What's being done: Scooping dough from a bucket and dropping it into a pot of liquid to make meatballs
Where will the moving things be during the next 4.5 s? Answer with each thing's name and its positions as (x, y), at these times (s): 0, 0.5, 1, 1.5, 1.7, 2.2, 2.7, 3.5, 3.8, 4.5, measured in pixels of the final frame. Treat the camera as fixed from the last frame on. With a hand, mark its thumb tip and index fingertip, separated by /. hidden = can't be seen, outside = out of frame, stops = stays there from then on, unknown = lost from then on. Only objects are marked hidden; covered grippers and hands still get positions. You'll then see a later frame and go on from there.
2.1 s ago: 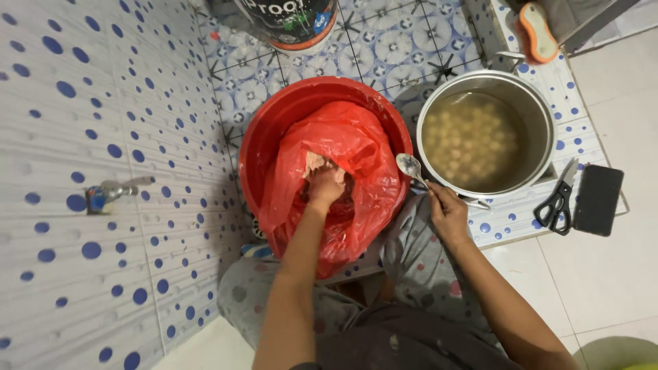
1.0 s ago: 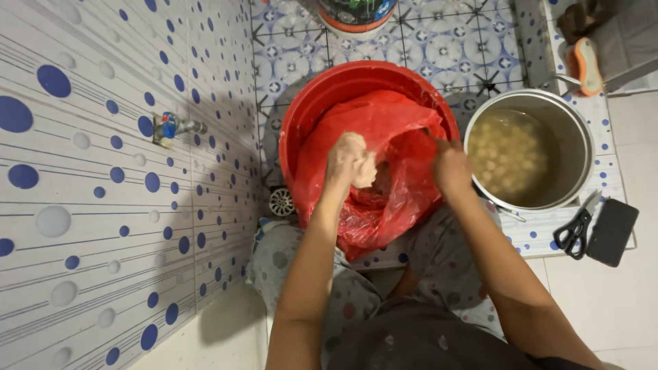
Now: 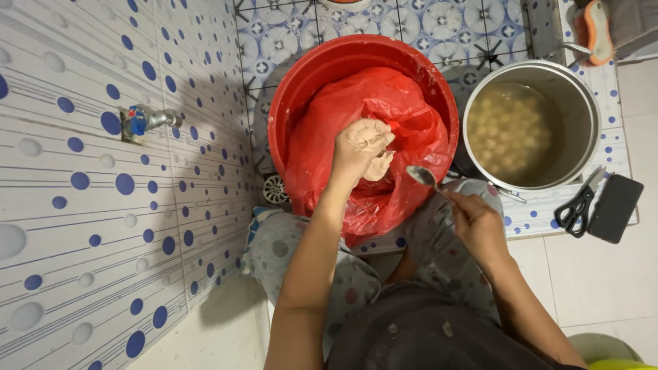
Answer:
metal spoon: (431, 183) (443, 173) (449, 160) (403, 132) (394, 142) (478, 149) (519, 130) (506, 151) (490, 151) (502, 144)
handful of dough: (372, 148) (377, 144) (374, 145) (374, 152) (372, 159) (359, 153) (335, 170) (373, 163) (370, 169) (362, 167)
small dough ball: hidden hidden hidden (369, 134) (374, 136) (465, 137) hidden hidden hidden hidden
left hand: (392, 137)/(385, 127) (395, 130)/(391, 126) (389, 131)/(386, 139) (387, 143)/(381, 135) (380, 147)/(379, 141) (371, 154)/(370, 142) (339, 166)/(334, 166) (387, 150)/(382, 145) (388, 156)/(377, 155) (382, 155)/(372, 149)
right hand: (452, 206)/(444, 194) (463, 196)/(456, 184) (469, 184)/(463, 174) (434, 163)/(420, 151) (418, 167)/(406, 158) (497, 164)/(492, 161) (522, 146)/(518, 136) (513, 168)/(507, 159) (497, 172)/(496, 165) (499, 167)/(502, 158)

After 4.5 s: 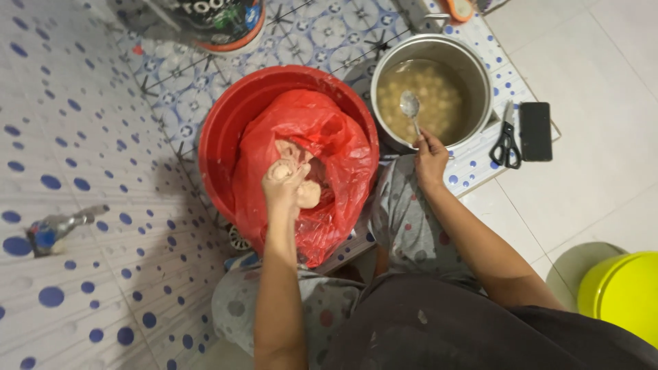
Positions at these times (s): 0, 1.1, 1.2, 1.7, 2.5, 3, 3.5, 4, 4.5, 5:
metal spoon: (413, 115) (413, 112) (413, 113) (348, 122) (326, 167) (422, 124) (336, 179) (328, 187) (358, 156) (354, 152)
handful of dough: (296, 185) (298, 172) (300, 172) (298, 167) (300, 172) (301, 177) (297, 167) (290, 164) (299, 170) (296, 171)
small dough ball: hidden hidden hidden hidden (307, 163) (413, 121) hidden hidden hidden hidden
left hand: (309, 167)/(298, 166) (308, 154)/(305, 152) (314, 156)/(306, 149) (308, 149)/(306, 147) (314, 171)/(310, 160) (314, 162)/(304, 168) (305, 162)/(300, 149) (298, 151)/(288, 148) (302, 152)/(294, 158) (308, 157)/(300, 165)
right hand: (420, 135)/(419, 127) (422, 132)/(421, 125) (421, 133)/(420, 126) (373, 141)/(366, 134) (350, 173)/(343, 169) (431, 134)/(423, 125) (357, 185)/(345, 181) (354, 193)/(341, 187) (384, 164)/(376, 158) (382, 160)/(374, 154)

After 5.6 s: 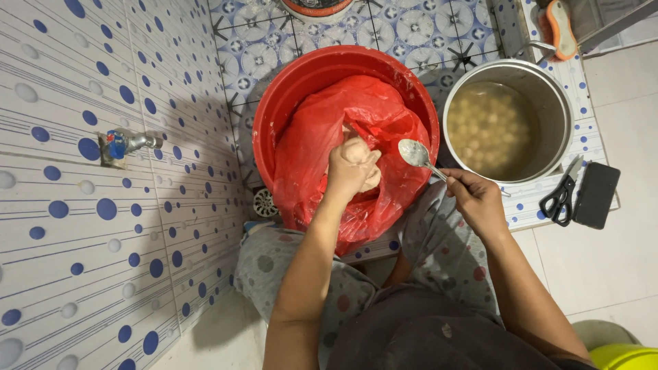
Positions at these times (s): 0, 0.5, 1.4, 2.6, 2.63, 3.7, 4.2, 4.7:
metal spoon: (425, 161) (424, 160) (578, 105) (464, 146) (475, 143) (392, 182) (415, 169) (443, 154)
handful of dough: (360, 163) (361, 163) (363, 160) (353, 167) (353, 168) (364, 157) (337, 152) (353, 163)
small dough ball: hidden hidden (363, 145) (451, 132) (461, 130) hidden hidden hidden
left hand: (380, 156)/(371, 157) (383, 152)/(378, 141) (383, 154)/(369, 154) (369, 156)/(365, 157) (368, 156)/(365, 157) (386, 156)/(382, 152) (356, 146)/(349, 139) (371, 151)/(370, 144)
right hand: (451, 179)/(444, 171) (451, 178)/(445, 171) (570, 148)/(574, 139) (480, 166)/(477, 168) (487, 161)/(484, 159) (419, 198)/(402, 185) (568, 181)/(565, 164) (473, 173)/(465, 159)

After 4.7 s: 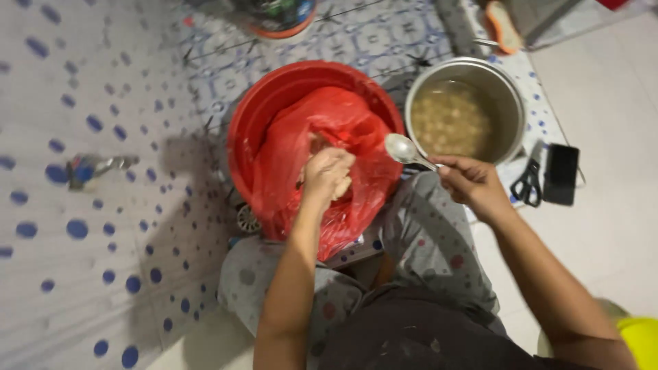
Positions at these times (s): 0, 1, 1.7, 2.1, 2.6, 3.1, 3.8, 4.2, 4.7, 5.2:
metal spoon: (413, 156) (378, 143) (381, 144) (375, 142) (349, 153) (348, 172) (463, 130) (364, 192) (371, 200) (396, 169)
left hand: (348, 161)/(347, 155) (345, 161)/(336, 172) (347, 161)/(343, 161) (346, 162)/(336, 172) (356, 167)/(343, 159) (337, 167)/(336, 168) (338, 167)/(334, 173) (337, 148)/(331, 154) (339, 157)/(331, 154) (342, 160)/(339, 156)
right hand: (443, 170)/(434, 158) (403, 157)/(395, 145) (406, 158)/(399, 145) (401, 159)/(392, 146) (383, 174)/(371, 168) (371, 182)/(362, 178) (471, 145)/(469, 140) (383, 200)/(375, 196) (394, 206)/(385, 201) (420, 183)/(414, 175)

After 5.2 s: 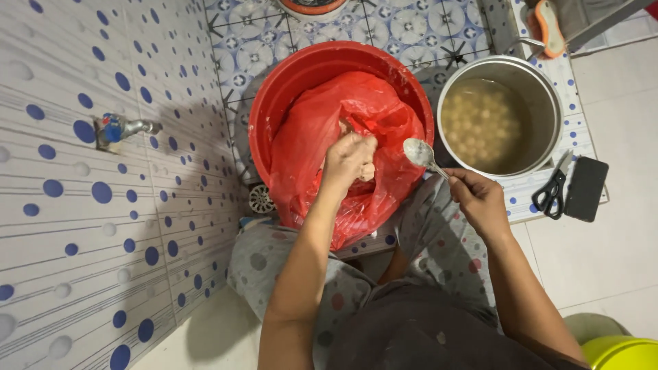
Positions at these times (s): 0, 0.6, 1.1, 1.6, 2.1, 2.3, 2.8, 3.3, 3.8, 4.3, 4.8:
metal spoon: (428, 161) (431, 154) (431, 155) (431, 151) (412, 144) (386, 144) (397, 167) (482, 146) (399, 186) (414, 192) (439, 210)
handful of dough: (359, 158) (354, 155) (350, 154) (354, 158) (358, 154) (358, 164) (350, 165) (350, 166) (374, 165) (341, 160) (344, 158)
small dough ball: hidden hidden (350, 145) (353, 148) (354, 145) (356, 149) (385, 158) (475, 147) hidden hidden hidden
left hand: (373, 146)/(370, 141) (364, 147)/(365, 146) (380, 150)/(364, 155) (373, 150)/(364, 159) (383, 149)/(375, 136) (374, 151)/(364, 156) (369, 160)/(366, 159) (365, 158)/(361, 165) (393, 164)/(387, 149) (360, 148)/(350, 145) (350, 138)/(337, 158)
right hand: (452, 178)/(445, 170) (455, 174)/(448, 166) (456, 173)/(450, 165) (456, 172)/(450, 164) (438, 176)/(428, 162) (415, 171)/(403, 162) (427, 181)/(419, 178) (490, 154)/(486, 147) (416, 194)/(407, 193) (433, 203)/(426, 198) (458, 229)/(451, 223)

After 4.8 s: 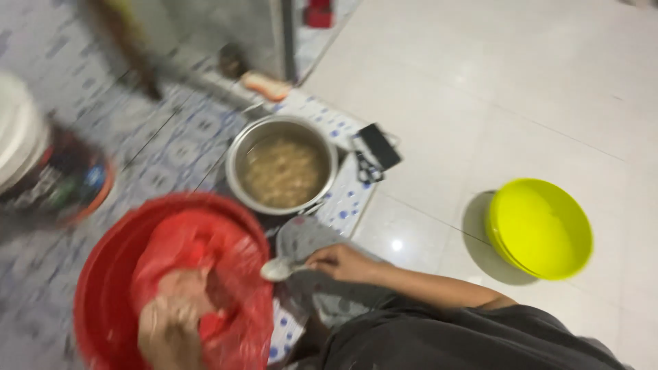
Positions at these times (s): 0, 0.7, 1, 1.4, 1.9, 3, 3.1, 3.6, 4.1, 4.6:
metal spoon: (288, 268) (273, 281) (270, 282) (263, 266) (208, 269) (272, 207) (288, 188) (242, 261) (229, 293) (260, 239)
handful of dough: (171, 319) (181, 314) (188, 320) (207, 302) (202, 301) (211, 294) (211, 296) (192, 305) (195, 305) (195, 312)
small dough ball: hidden hidden hidden hidden hidden (257, 209) (278, 190) hidden hidden hidden
left hand: (160, 300)/(165, 325) (185, 292)/(174, 288) (201, 286)/(199, 298) (217, 275)/(204, 274) (207, 280)/(210, 283) (221, 279)/(219, 284) (221, 280)/(219, 286) (203, 279)/(195, 293) (205, 285)/(202, 286) (209, 289)/(202, 299)
right hand: (312, 267)/(306, 267) (297, 279)/(290, 279) (296, 278)/(289, 278) (292, 264)/(282, 264) (240, 271)/(230, 270) (282, 208)/(287, 212) (298, 192)/(295, 189) (259, 255)/(256, 251) (247, 282)/(242, 283) (282, 242)/(273, 240)

